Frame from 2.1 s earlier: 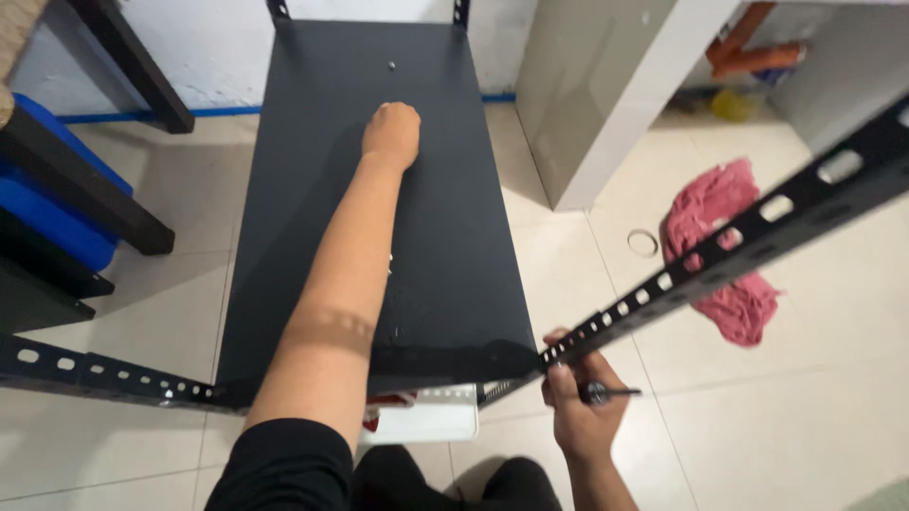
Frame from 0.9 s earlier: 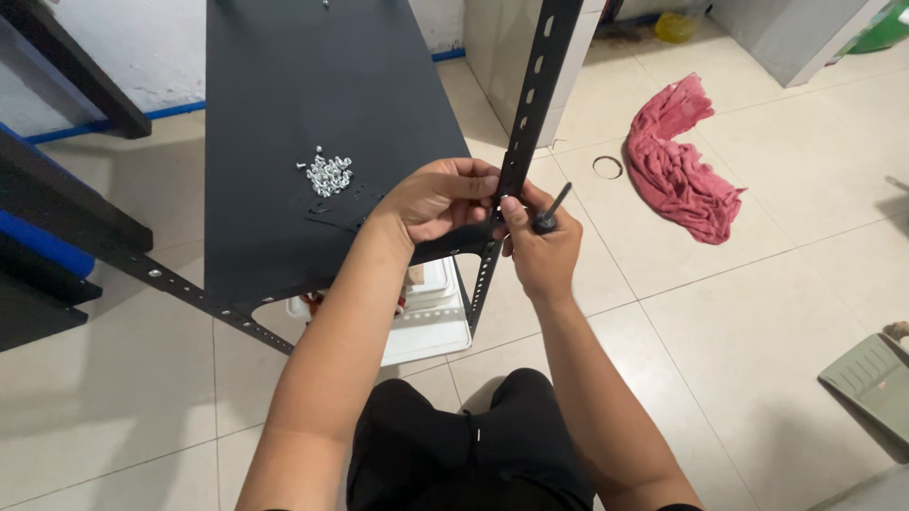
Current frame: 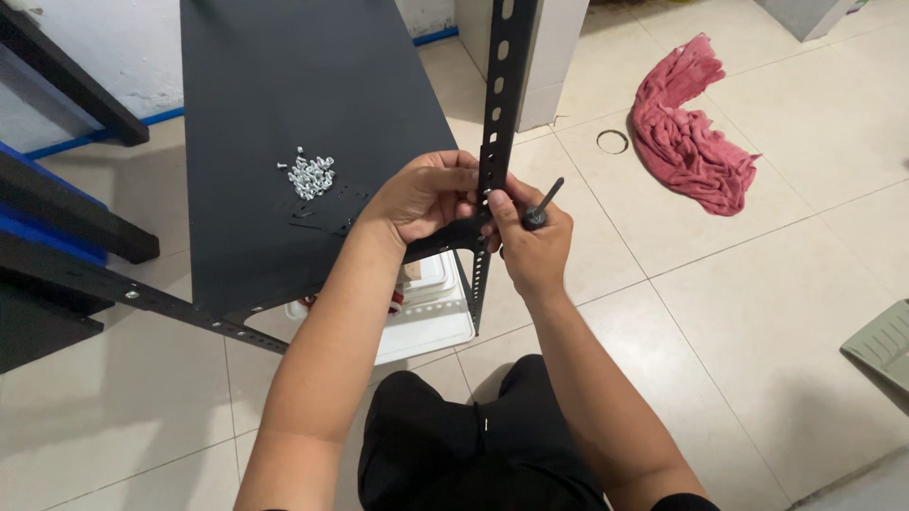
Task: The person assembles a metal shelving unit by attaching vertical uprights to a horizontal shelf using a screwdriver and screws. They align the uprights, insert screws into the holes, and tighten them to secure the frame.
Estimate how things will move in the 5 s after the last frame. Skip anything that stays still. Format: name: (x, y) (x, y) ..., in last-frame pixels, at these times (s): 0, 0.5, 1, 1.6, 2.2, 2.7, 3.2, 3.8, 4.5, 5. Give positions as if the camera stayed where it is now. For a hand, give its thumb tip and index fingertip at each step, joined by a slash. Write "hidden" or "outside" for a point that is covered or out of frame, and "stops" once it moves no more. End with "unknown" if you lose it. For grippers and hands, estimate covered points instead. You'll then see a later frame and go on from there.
black-handled screwdriver: (538, 213) (538, 214) (543, 216) (544, 216) (544, 211) (521, 254) (544, 215) (505, 257) (502, 245) (515, 247)
black slotted metal upright: (503, 85) (513, 77) (527, 69) (532, 58) (527, 62) (517, 67) (508, 76) (498, 64) (492, 82) (505, 97)
left hand: (477, 169)/(481, 173) (478, 174)/(480, 177) (477, 177)/(484, 171) (472, 181)/(486, 171) (479, 170)/(492, 155) (479, 169)/(485, 161) (472, 151)/(484, 162) (474, 117)/(503, 63) (467, 116)/(497, 63) (484, 135)/(518, 101)
right hand: (497, 195)/(496, 176) (491, 196)/(498, 176) (496, 193)/(500, 175) (495, 194)/(499, 176) (495, 197)/(501, 177) (522, 277)/(526, 251) (516, 226)/(527, 211) (502, 272)/(502, 234) (504, 266)/(494, 224) (517, 273)/(508, 239)

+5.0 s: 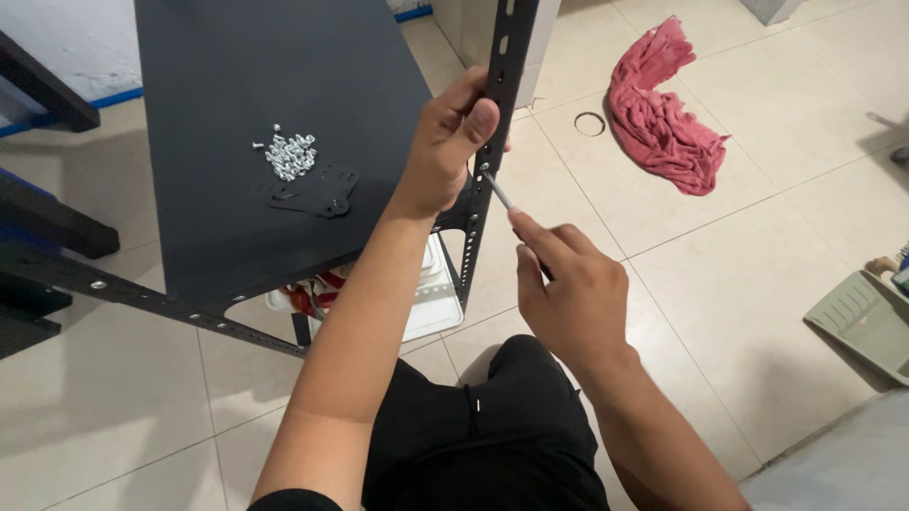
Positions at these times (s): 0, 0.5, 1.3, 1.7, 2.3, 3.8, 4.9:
black-handled screwdriver: (520, 226) (563, 143) (536, 239) (521, 237) (535, 226) (515, 233) (524, 215)
black slotted metal upright: (507, 71) (519, 62) (524, 74) (519, 82) (522, 95) (512, 93) (510, 82)
left hand: (491, 108)/(522, 74) (480, 134)/(486, 153) (490, 152)/(489, 167) (485, 151)/(482, 168) (487, 150)/(489, 166) stops
right hand: (523, 252)/(513, 218) (498, 168)/(518, 157) (533, 261)/(540, 225) (522, 261)/(518, 220) (550, 257)/(516, 222) (514, 246)/(512, 224) (541, 200)/(520, 210)

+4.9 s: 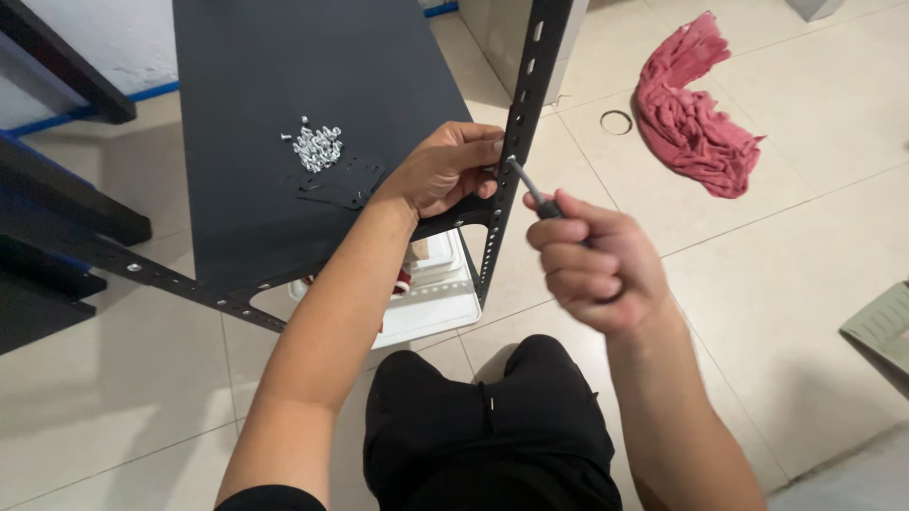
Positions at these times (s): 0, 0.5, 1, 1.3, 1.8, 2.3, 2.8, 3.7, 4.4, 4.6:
black-handled screwdriver: (545, 207) (539, 237) (553, 235) (557, 297) (379, 332) (288, 235) (340, 240) (201, 336) (190, 351) (191, 350)
black slotted metal upright: (78, 244) (78, 244) (78, 244) (78, 244) (78, 244) outside outside outside outside outside
black slotted metal upright: (534, 71) (538, 74) (562, 45) (469, 158) stops
small silver screw: (134, 267) (134, 267) (134, 267) hidden hidden hidden hidden hidden (151, 282) (150, 280)
left hand: (504, 144)/(513, 156) (501, 148)/(516, 152) (521, 145)/(534, 150) (438, 277)/(447, 254) (98, 316)/(109, 280) (85, 291)/(138, 283) (199, 272)/(230, 303) (36, 238)/(136, 247) (68, 243)/(155, 265) (70, 241)/(158, 264)
right hand: (563, 192)/(541, 201) (544, 198)/(522, 211) (557, 192)/(533, 201) (561, 265)/(532, 279) (384, 331)/(358, 310) (297, 254)/(286, 230) (350, 257)/(339, 245) (210, 367)/(206, 314) (181, 361)/(190, 311) (184, 360)/(192, 311)

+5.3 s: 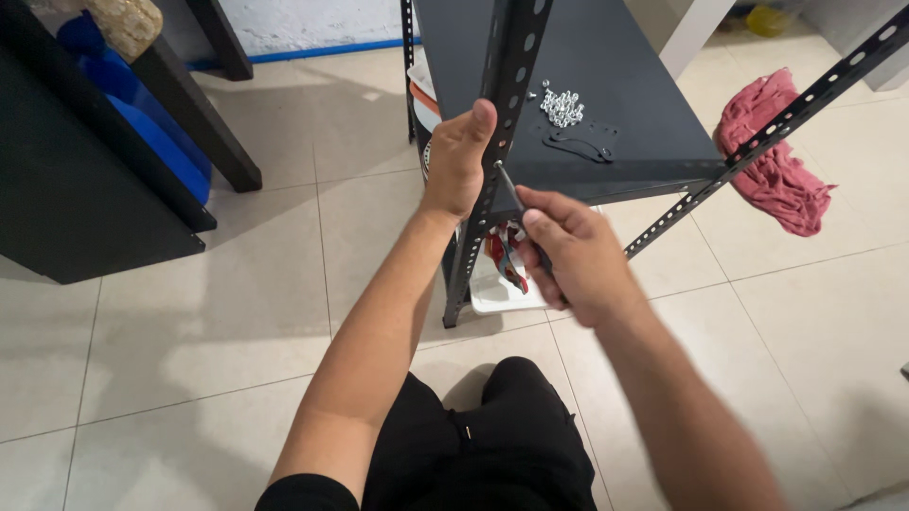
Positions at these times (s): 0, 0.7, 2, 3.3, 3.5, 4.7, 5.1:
black-handled screwdriver: (525, 216) (511, 190) (515, 206) (526, 223) (527, 223) (523, 216) (514, 206)
black slotted metal upright: (514, 71) (521, 65) (509, 66) (499, 76) (501, 75) (502, 74) (493, 71)
left hand: (483, 105)/(483, 152) (484, 107)/(476, 154) (495, 124)/(502, 129) (470, 147)/(493, 149) (476, 144)/(487, 161) (472, 159)/(492, 150) (496, 142)/(504, 155)
right hand: (529, 216)/(513, 192) (516, 245)/(515, 195) (526, 246)/(521, 205) (533, 238)/(527, 207) (532, 240)/(526, 207) (530, 238)/(526, 206) (523, 240)/(522, 206)

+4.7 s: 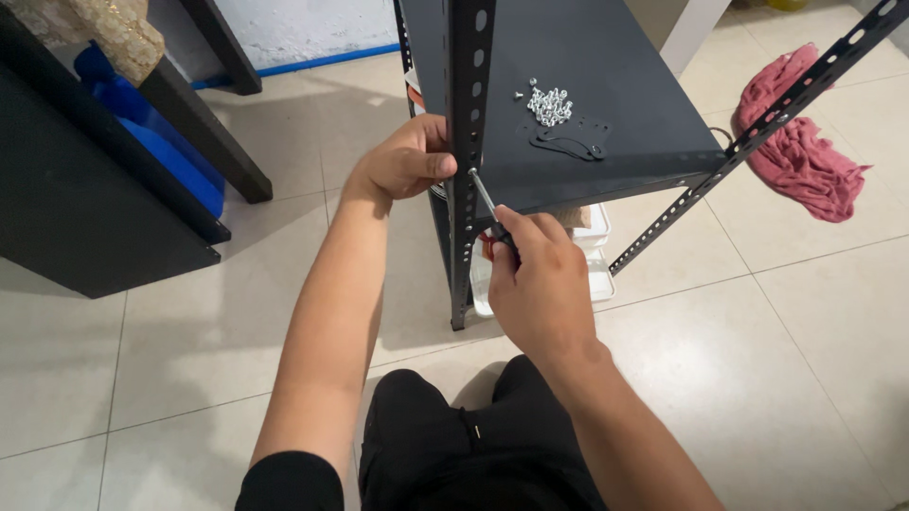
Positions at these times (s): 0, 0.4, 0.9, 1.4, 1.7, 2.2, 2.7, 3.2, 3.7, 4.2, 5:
black-handled screwdriver: (496, 221) (487, 211) (490, 218) (492, 221) (493, 223) (501, 238) (496, 223) (493, 225) (533, 209) (511, 91) (508, 55)
black slotted metal upright: (470, 78) (465, 75) (471, 69) (476, 63) (486, 34) (504, 33) (498, 57) (474, 49) (472, 38) (472, 25) (432, 21)
left hand: (446, 164)/(470, 154) (473, 146)/(484, 159) (473, 112)/(478, 145) (477, 124)/(487, 164) (471, 153)/(488, 158) (473, 178)/(488, 179) (492, 120)/(489, 117) (463, 177)/(437, 140) (464, 172)/(457, 172) (471, 172)/(465, 179) (466, 172)/(454, 172)
right hand: (503, 243)/(499, 211) (497, 245)/(495, 211) (499, 248)/(497, 213) (497, 247)/(497, 213) (496, 244)/(495, 214) (504, 258)/(503, 225) (502, 244)/(500, 211) (496, 243)/(492, 209) (511, 225)/(521, 194) (457, 98)/(486, 81) (446, 61)/(451, 57)

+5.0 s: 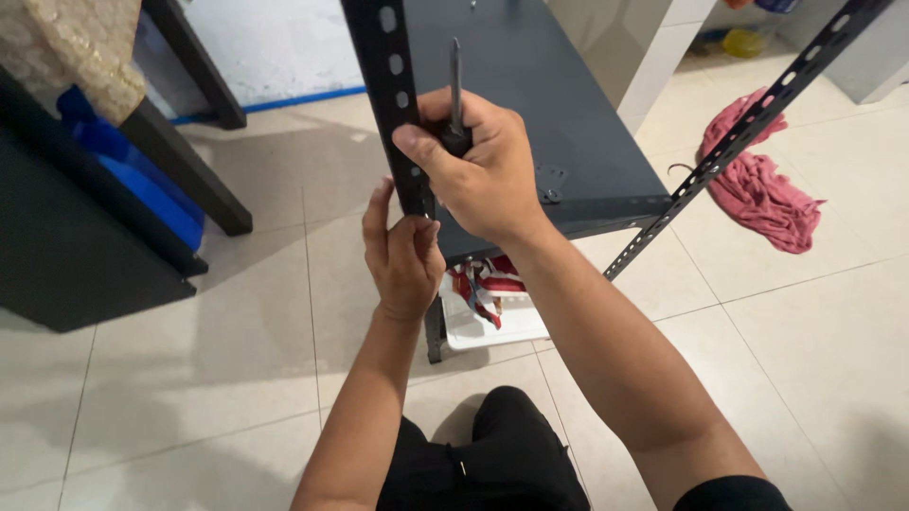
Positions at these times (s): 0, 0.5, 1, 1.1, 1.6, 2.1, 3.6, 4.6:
black-handled screwdriver: (456, 125) (447, 109) (470, 107) (472, 101) (454, 88) (472, 127) (712, 217) (754, 185)
black slotted metal upright: (391, 92) (402, 143) (414, 149) (417, 143) (401, 115) outside (368, 37) (347, 89)
black slotted metal upright: (778, 92) (778, 92) (778, 92) (778, 92) (778, 92) (778, 92) (791, 98) (743, 121)
left hand: (430, 220)/(419, 221) (377, 292)/(374, 285) (410, 262)/(406, 248) (417, 237)/(413, 224) (417, 232)/(422, 226) (423, 223)/(429, 212) (429, 222)/(424, 222) (419, 216)/(414, 216)
right hand: (400, 131)/(405, 127) (401, 124)/(410, 108) (420, 99)/(424, 95) (419, 101)/(428, 97) (406, 117)/(410, 83) (429, 132)/(419, 128) (688, 219)/(712, 192) (733, 174)/(760, 155)

